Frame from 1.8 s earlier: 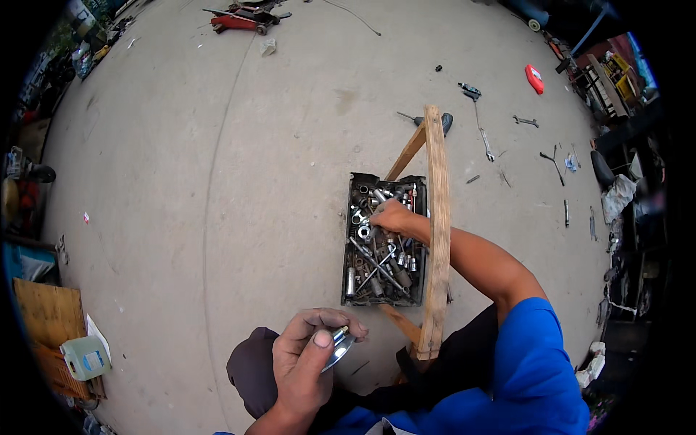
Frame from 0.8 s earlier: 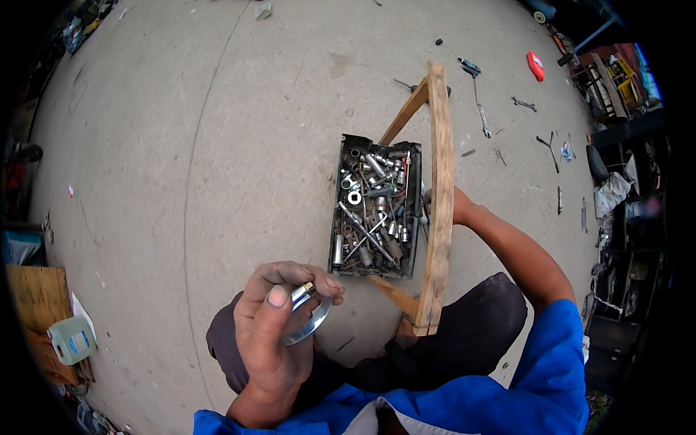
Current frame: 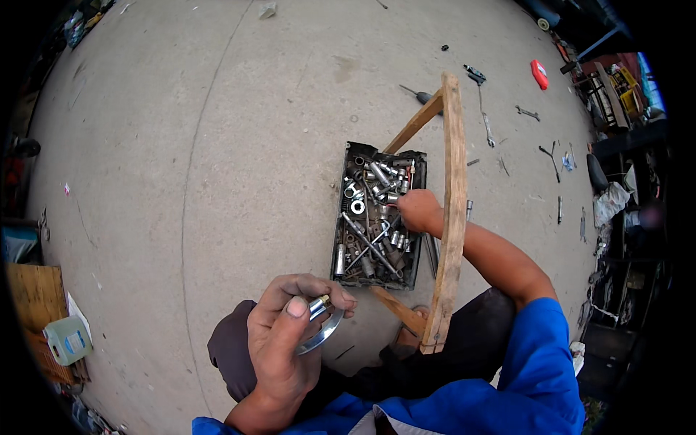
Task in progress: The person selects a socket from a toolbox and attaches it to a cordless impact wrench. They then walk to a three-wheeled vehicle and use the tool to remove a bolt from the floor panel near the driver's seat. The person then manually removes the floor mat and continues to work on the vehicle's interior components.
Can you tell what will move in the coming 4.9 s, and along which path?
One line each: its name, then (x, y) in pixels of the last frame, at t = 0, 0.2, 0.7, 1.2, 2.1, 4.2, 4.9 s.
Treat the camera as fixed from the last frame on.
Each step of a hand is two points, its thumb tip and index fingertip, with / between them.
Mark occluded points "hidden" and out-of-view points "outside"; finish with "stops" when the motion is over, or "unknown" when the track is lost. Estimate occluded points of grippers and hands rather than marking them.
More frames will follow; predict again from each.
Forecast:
shiny metal ring with brass-tipped bit socket: (320, 323) (318, 322) (318, 313) (316, 314) (318, 313) (322, 332) (331, 339)
left hand: (298, 302)/(324, 289) (297, 302)/(320, 288) (295, 292)/(321, 286) (295, 290)/(321, 287) (297, 290)/(322, 286) (298, 308)/(323, 297) (307, 317)/(330, 304)
right hand: (408, 216)/(407, 210) (395, 217)/(395, 213) (380, 212)/(389, 210) (380, 216)/(397, 209) (389, 210)/(393, 208) (382, 216)/(380, 221) (377, 236)/(383, 231)

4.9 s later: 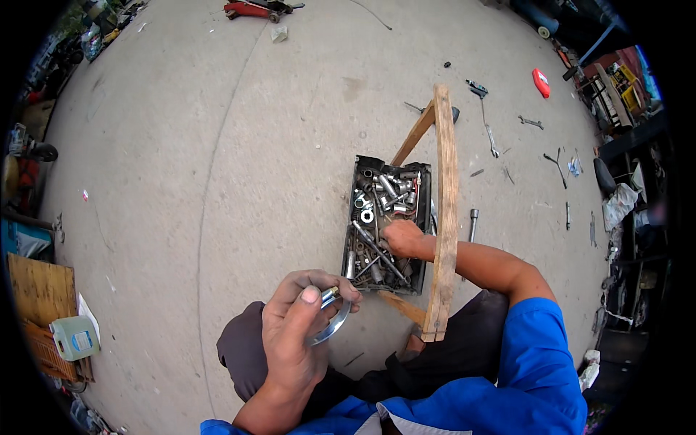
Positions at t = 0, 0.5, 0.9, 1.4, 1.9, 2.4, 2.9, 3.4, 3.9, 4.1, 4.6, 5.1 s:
shiny metal ring with brass-tipped bit socket: (332, 314) (328, 315) (337, 303) (347, 314) (351, 303) (326, 299) (323, 302) (329, 296) (326, 293) (325, 292) (329, 290) (331, 288)
black socket with drive adapter: hidden hidden (413, 229) (472, 163) (388, 265) (358, 271) (349, 284) (349, 280) (345, 280) (346, 279) stops
left hand: (309, 289)/(333, 285) (307, 287)/(330, 283) (315, 275)/(341, 270) (344, 278)/(354, 281) (383, 291)/(374, 250) (364, 285)/(354, 257) (378, 285)/(357, 270) (374, 280)/(352, 268) (361, 278)/(344, 269) (359, 279)/(343, 272) (362, 275)/(346, 268) (361, 274)/(348, 267)
right hand: (386, 246)/(392, 241) (387, 243)/(388, 235) (414, 207)/(420, 209) (491, 130)/(494, 151) (396, 198)/(410, 221) (370, 259)/(373, 247) (368, 267)/(368, 256) (367, 261)/(370, 253) (361, 258)/(365, 250) (361, 250)/(367, 247) (367, 244)/(374, 240) (369, 241)/(374, 238)

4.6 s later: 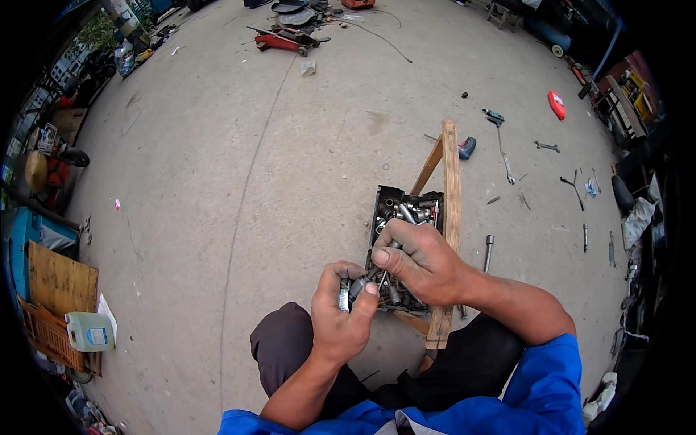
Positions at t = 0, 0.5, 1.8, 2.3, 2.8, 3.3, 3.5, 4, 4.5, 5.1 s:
shiny metal ring with brass-tipped bit socket: (344, 296) (346, 295) (336, 297) (342, 300) (349, 308) (352, 308) (354, 308) (350, 306) (346, 296) (323, 359)
black socket with drive adapter: (360, 285) (361, 284) (349, 286) (357, 292) (368, 298) (370, 299) (371, 300) (367, 296) (370, 287) (340, 353)
thin metal rod tool: hidden hidden (427, 235) (492, 143) (394, 279) (404, 276) (399, 281) (386, 284) (371, 310) (355, 338)
left hand: (373, 284)/(359, 278) (372, 283)/(361, 277) (361, 285)/(355, 280) (372, 290)/(360, 285) (379, 301)/(371, 290) (382, 303)/(371, 290) (384, 303)/(372, 292) (380, 300)/(367, 288) (367, 287)/(366, 282) (322, 346)/(337, 346)
right hand: (375, 255)/(383, 254) (377, 253)/(384, 253) (431, 235)/(435, 229) (493, 161)/(485, 157) (404, 287)/(389, 276) (405, 290)/(400, 274) (400, 293)/(395, 278) (390, 300)/(372, 277) (385, 300)/(359, 272) (336, 366)/(335, 339)

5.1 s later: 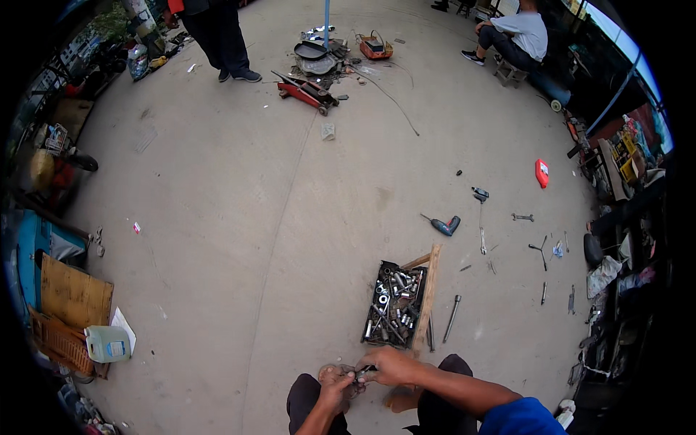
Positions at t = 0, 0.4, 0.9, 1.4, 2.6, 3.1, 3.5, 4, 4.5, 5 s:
shiny metal ring with brass-tipped bit socket: (350, 378) outside outside hidden hidden hidden hidden hidden hidden hidden
black socket with drive adapter: (361, 375) (303, 432) outside hidden hidden hidden hidden hidden hidden hidden
thin metal rod tool: (371, 369) (304, 408) outside hidden hidden hidden hidden hidden hidden hidden
left hand: (350, 372)/(357, 371) outside/(305, 415) outside unknown
right hand: (362, 382)/(360, 369) (300, 430)/(301, 417) outside unknown

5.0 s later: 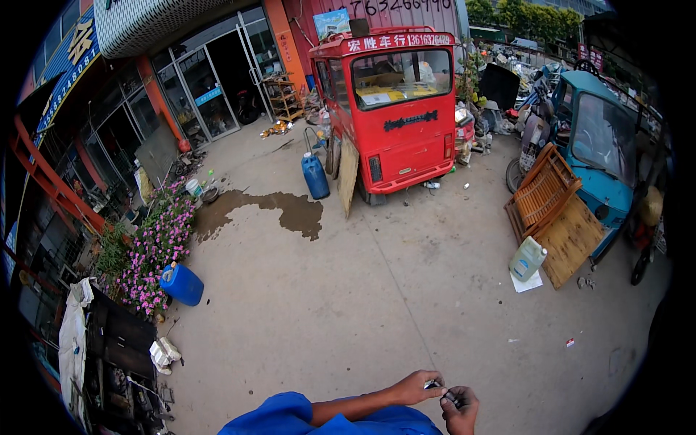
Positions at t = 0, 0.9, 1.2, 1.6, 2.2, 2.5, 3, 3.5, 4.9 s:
shiny metal ring with brass-tipped bit socket: (428, 384) (422, 382) (425, 378) (426, 379) (428, 375) (433, 373) (432, 369) (430, 376) hidden
black socket with drive adapter: (437, 385) (429, 380) (432, 372) (435, 370) (439, 366) (441, 364) (441, 361) (440, 367) hidden
left hand: (446, 390)/(442, 388) (437, 391)/(432, 387) (434, 387)/(439, 379) (438, 392)/(446, 382) (442, 382)/(448, 375) stops
right hand: (444, 396)/(448, 390) (439, 396)/(434, 395) (444, 389)/(437, 391) (449, 381)/(438, 391) (449, 376)/(438, 393) (453, 375)/(441, 393) (453, 376)/(438, 388) (440, 386)/(435, 388) unknown

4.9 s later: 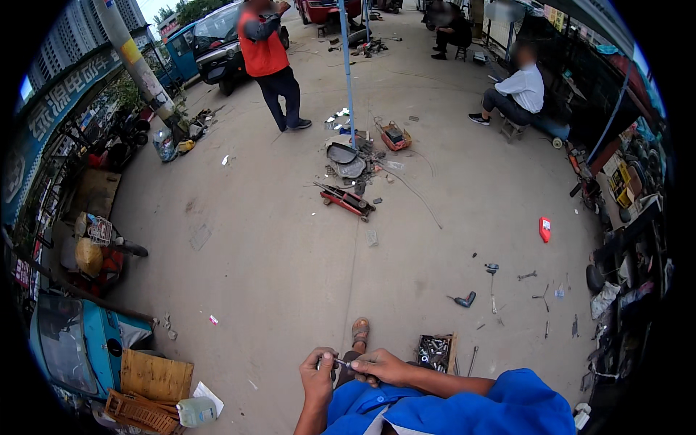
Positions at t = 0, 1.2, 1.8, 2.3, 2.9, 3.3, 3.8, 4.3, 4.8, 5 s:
shiny metal ring with brass-tipped bit socket: (321, 363) (420, 158) hidden hidden hidden (391, 37) (367, 30) (337, 24) (319, 23) (314, 22)
black socket with drive adapter: (338, 361) (432, 163) (446, 90) (435, 64) (408, 42) (389, 37) (365, 30) (335, 24) (318, 23) (313, 22)
thin metal rod tool: (351, 366) (440, 170) (453, 92) (428, 64) (409, 45) (399, 36) (373, 26) (362, 31) (354, 34) (347, 29)
left hand: (328, 351)/(336, 356) (430, 153)/(429, 162) (444, 87)/(444, 93) (438, 64)/(440, 68) (407, 40)/(410, 43) (386, 35)/(390, 38) (361, 30)/(365, 31) (333, 25)/(336, 24) (316, 24)/(318, 23) (311, 23)/(314, 22)
right hand: (352, 362)/(353, 375) (442, 164)/(437, 178) (451, 88)/(448, 97) (441, 63)/(444, 68) (412, 41)/(414, 45) (398, 34)/(398, 38) (372, 26)/(374, 28) (383, 43)/(384, 43) (352, 35)/(353, 35) (346, 30)/(347, 30)

